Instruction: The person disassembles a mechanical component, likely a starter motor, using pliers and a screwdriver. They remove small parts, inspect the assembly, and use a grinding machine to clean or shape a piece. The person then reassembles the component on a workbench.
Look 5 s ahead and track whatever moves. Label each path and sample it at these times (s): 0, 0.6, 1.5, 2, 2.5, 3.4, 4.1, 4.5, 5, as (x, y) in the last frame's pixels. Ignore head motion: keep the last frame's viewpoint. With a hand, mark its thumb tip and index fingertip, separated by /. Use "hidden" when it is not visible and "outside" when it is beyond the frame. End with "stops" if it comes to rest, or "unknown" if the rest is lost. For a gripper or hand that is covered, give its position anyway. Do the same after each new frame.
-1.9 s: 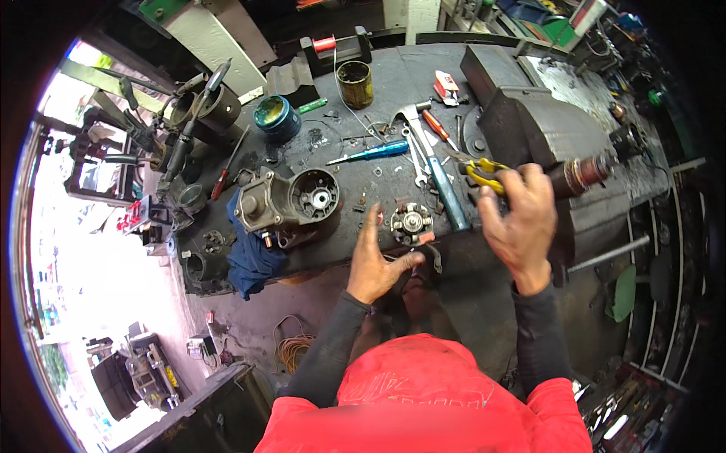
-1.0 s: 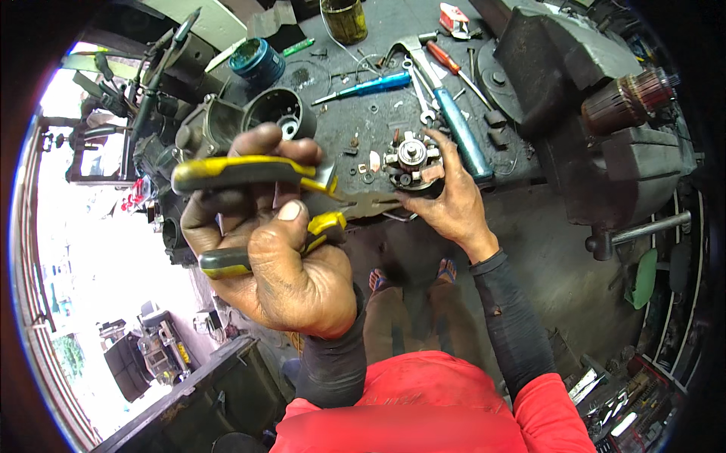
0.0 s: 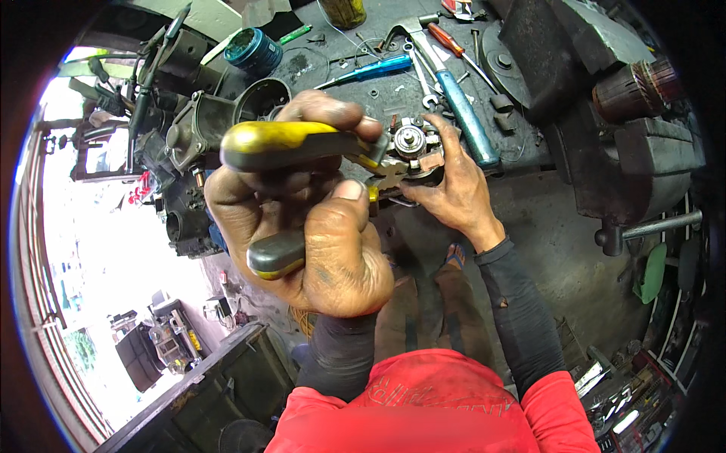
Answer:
yellow and black long-nose pliers: (340, 170) (374, 143) (382, 109) (371, 96) (382, 98) (510, 113) (426, 94) (426, 103) (414, 112)
left hand: (347, 196)/(230, 113) (367, 167)/(374, 116) (384, 125)/(372, 82) (351, 111)/(378, 61) (373, 129)/(392, 38) (438, 194)/(377, 129) (447, 183)/(399, 124) stops
right hand: (401, 188)/(428, 117) (409, 184)/(429, 113) (431, 188)/(430, 167) (430, 187)/(429, 167) (427, 176)/(442, 152) (496, 85)/(450, 67) unknown

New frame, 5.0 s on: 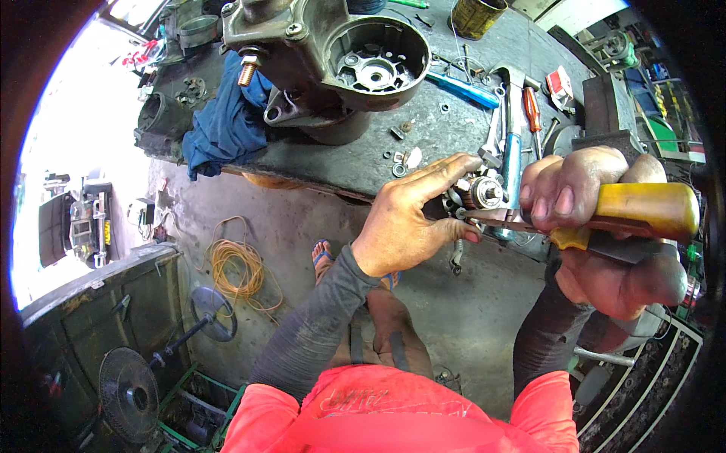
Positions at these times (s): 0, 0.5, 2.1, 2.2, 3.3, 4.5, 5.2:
yellow and black long-nose pliers: (579, 223) (603, 225) (527, 335) (527, 334) (455, 308) (458, 327) (435, 310)
cylindrical starter motor body with armature and brush holder: (476, 195) (476, 195) (475, 204) (479, 201) (466, 153) (460, 173) (443, 169)
left hand: (467, 237)/(473, 162) (469, 237)/(474, 162) (459, 226)/(444, 138) (465, 232)/(442, 136) (478, 191)/(458, 127) (413, 231)/(467, 153) (393, 212)/(424, 130)
right hand: (680, 328)/(607, 198) (673, 337)/(612, 215) (556, 337)/(536, 323) (555, 337)/(535, 322) (478, 302)/(469, 303) (468, 321)/(461, 322) (401, 314)/(439, 309)

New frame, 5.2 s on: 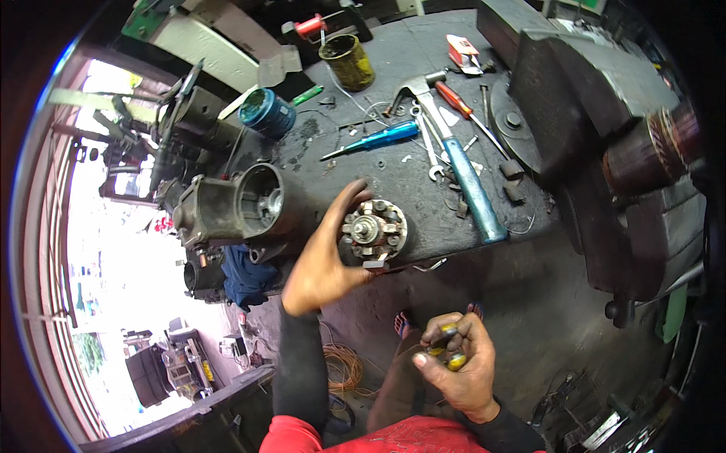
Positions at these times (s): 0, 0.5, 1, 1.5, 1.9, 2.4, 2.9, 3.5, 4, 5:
yellow and black long-nose pliers: (446, 345) (361, 330) (234, 302) (238, 301) (228, 282) (231, 256) (229, 243) (272, 262) (282, 239) (273, 233)
cylindrical starter motor body with armature and brush holder: (374, 230) (377, 230) (381, 231) (377, 232) (385, 232) (392, 240) (392, 241) hidden hidden hidden
left hand: (376, 279)/(359, 203) (377, 343)/(360, 337) (212, 331)/(238, 283) (210, 340)/(239, 274) (216, 315)/(231, 242) (220, 289)/(241, 201) (223, 278)/(235, 192) (268, 300)/(310, 269) (283, 270)/(321, 258) (251, 230)/(308, 228)
right hand: (412, 361)/(450, 343) (397, 363)/(405, 324) (398, 268)/(426, 211) (390, 264)/(424, 212) (393, 260)/(425, 207) (393, 260)/(426, 207) (395, 260)/(425, 207) (392, 281)/(419, 237) (393, 273)/(393, 259) (397, 274)/(394, 258)

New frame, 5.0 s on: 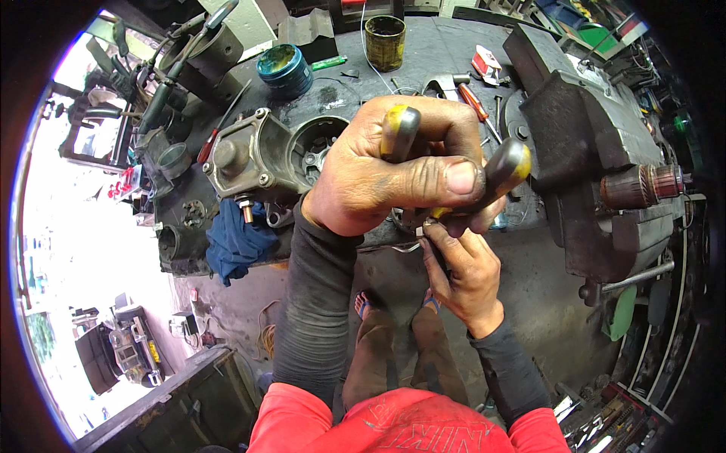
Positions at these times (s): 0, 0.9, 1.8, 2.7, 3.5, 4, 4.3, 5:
yellow and black long-nose pliers: (451, 187) (460, 180) (544, 182) (467, 194) (459, 202) (476, 191) (529, 188) (527, 223)
left hand: (470, 180)/(466, 190) (487, 174)/(477, 189) (446, 235)/(391, 176) (456, 222)/(402, 176) (458, 227)/(403, 182) (447, 231)/(396, 179) (432, 224)/(400, 182) unknown
right hand: (427, 247)/(431, 231) (429, 239)/(445, 228) (520, 180)/(493, 146) (603, 181)/(447, 113) (518, 225)/(449, 159) (582, 195)/(483, 152) (589, 173)/(526, 151) (590, 231)/(557, 194)

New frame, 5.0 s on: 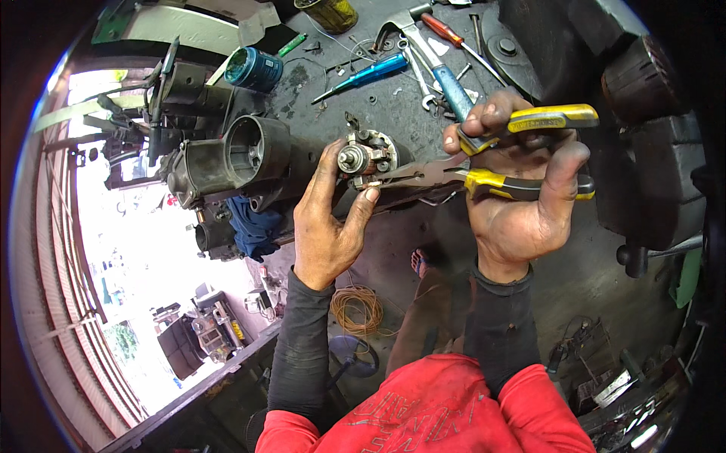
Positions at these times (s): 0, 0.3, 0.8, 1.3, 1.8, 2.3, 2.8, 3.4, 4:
yellow and black long-nose pliers: (482, 162) (472, 170) (344, 57) (424, 40) (394, 89) (407, 118) stops
right hand: (597, 165)/(525, 111) (593, 175)/(482, 111) (256, 50)/(336, 52) (398, 51)/(443, 40) (400, 88)/(397, 72) (438, 175)/(438, 161) (382, 202)/(397, 132) (383, 199)/(392, 133) (391, 196)/(392, 135)

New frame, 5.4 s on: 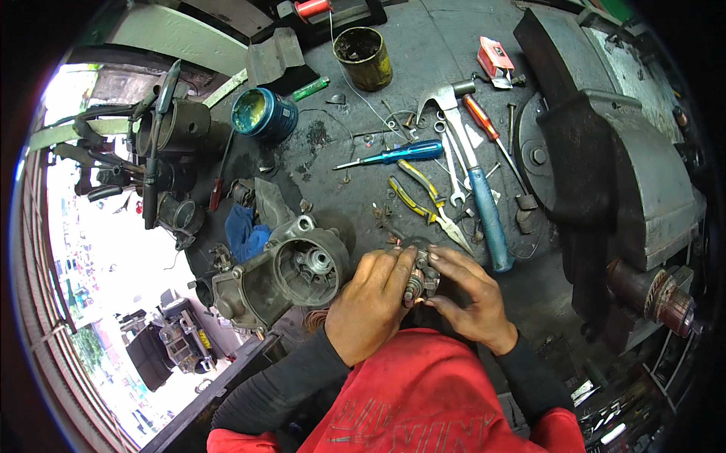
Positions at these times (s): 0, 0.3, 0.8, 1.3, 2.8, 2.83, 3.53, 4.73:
left hand: (406, 301)/(413, 249) (404, 302)/(414, 250) (405, 303)/(414, 250) (405, 305)/(415, 248) (401, 285)/(396, 275) (401, 284)/(396, 274) (397, 285)/(403, 276) (397, 291)/(388, 269)
right hand: (430, 304)/(434, 257) (433, 303)/(431, 272) (439, 306)/(449, 261) (430, 306)/(441, 248) (437, 297)/(436, 241) (437, 297)/(435, 241) (438, 288)/(438, 235) (435, 290)/(437, 233)

